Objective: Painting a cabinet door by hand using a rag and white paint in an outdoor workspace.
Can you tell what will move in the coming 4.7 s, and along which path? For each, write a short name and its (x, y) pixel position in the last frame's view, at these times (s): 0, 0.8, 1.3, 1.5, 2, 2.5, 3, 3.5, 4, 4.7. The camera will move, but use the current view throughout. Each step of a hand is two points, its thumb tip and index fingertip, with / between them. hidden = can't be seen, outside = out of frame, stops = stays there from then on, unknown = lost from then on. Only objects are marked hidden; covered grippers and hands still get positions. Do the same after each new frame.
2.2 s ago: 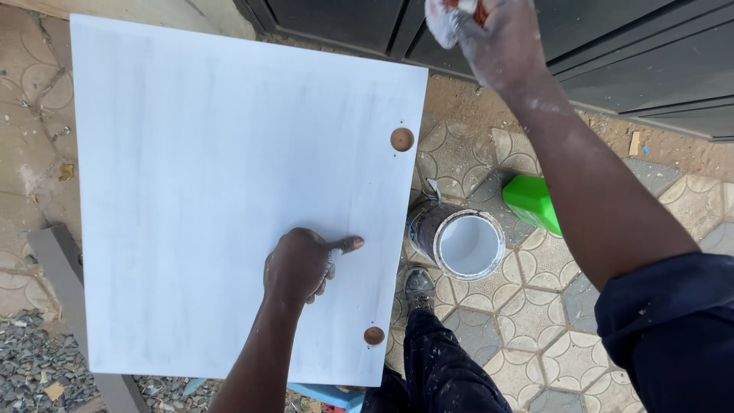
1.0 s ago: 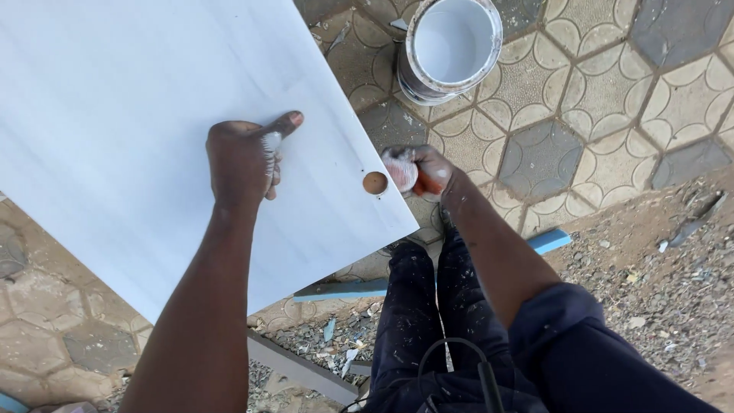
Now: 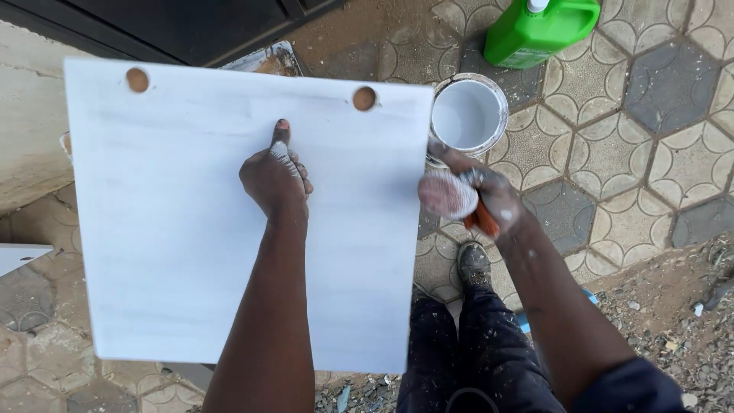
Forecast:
white cabinet door with two hinge holes: (250, 220) (260, 187) (296, 154) (296, 154) (296, 154) (296, 154) (296, 154) (296, 154) (296, 154) (308, 178)
paint-soaked orange rag pad: (453, 198) (432, 87) (474, 113) (462, 108) (458, 112) (465, 126) (475, 137) (473, 140) (474, 137) (468, 246)
left hand: (281, 139)/(297, 149) (246, 118)/(271, 143) (520, 120)/(521, 135) (477, 147)/(463, 148) (454, 157)/(427, 160) (451, 182)/(433, 183) (464, 168)/(458, 166) (463, 173)/(457, 168) (462, 180)/(483, 186) (330, 140)/(326, 166)
right hand: (455, 171)/(419, 149) (458, 66)/(411, 58) (472, 115)/(469, 106) (458, 112)/(459, 118) (460, 118)/(462, 118) (465, 122)/(466, 119) (473, 127)/(473, 129) (467, 135)/(469, 138) (483, 126)/(461, 119) (475, 236)/(467, 236)

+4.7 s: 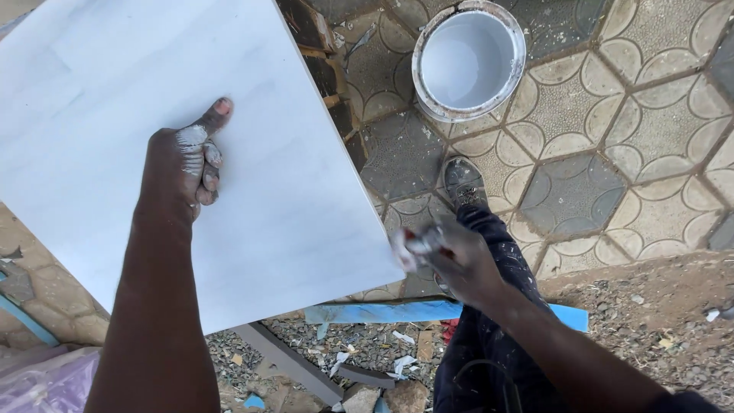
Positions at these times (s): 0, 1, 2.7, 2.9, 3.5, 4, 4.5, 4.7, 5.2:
white cabinet door with two hinge holes: (183, 161) (169, 131) (75, 129) (95, 159) (136, 191) (76, 164) (82, 105) (93, 107) (158, 102)
paint-soaked orange rag pad: (411, 248) (357, 145) hidden outside (393, 255) outside outside outside (324, 49)
left hand: (233, 105)/(230, 139) (240, 112)/(217, 165) (218, 90)/(211, 151) (219, 103)/(207, 155) (226, 113)/(230, 139) (215, 106)/(216, 154) (228, 92)/(188, 147) (229, 94)/(184, 148) (236, 104)/(207, 158)
right hand: (420, 238)/(414, 235) (367, 143)/(360, 136) unknown

